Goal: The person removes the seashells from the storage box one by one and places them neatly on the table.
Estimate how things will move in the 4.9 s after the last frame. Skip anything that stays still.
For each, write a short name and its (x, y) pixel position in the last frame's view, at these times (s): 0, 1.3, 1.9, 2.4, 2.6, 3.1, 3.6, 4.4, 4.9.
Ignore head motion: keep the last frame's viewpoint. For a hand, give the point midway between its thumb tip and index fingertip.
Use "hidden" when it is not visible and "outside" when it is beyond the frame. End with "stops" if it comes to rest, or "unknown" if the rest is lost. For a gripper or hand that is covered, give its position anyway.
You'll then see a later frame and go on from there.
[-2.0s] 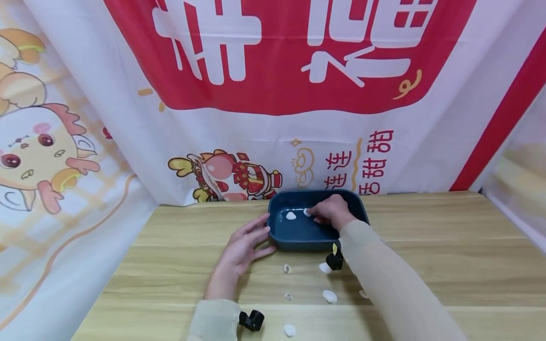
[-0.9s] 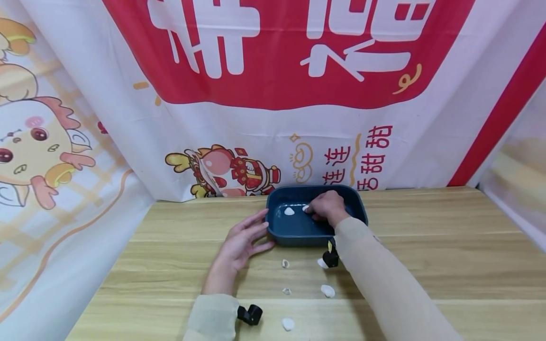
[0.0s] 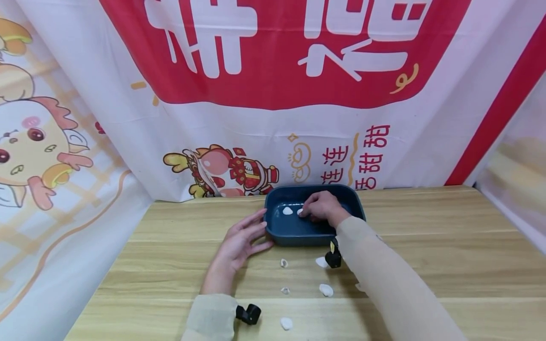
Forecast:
white seashell: (300, 212) (317, 249) (326, 300) (331, 317) (331, 320) stops
right hand: (298, 211) (316, 246) (323, 296) (328, 316) (330, 319) (331, 319) (319, 258) (288, 206) (286, 209)

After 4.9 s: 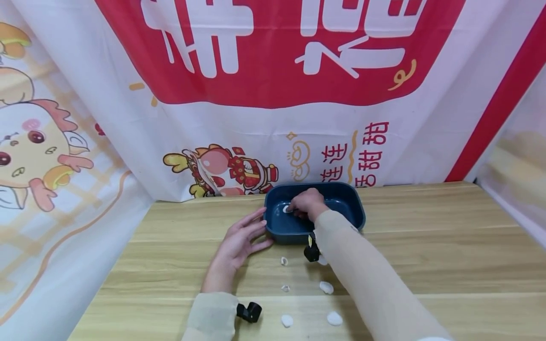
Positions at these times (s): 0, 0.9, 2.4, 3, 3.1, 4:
white seashell: (287, 209) (286, 211) (298, 213) (323, 227) (324, 232) (348, 276)
right hand: (286, 207) (283, 211) (295, 210) (318, 224) (320, 229) (343, 273)

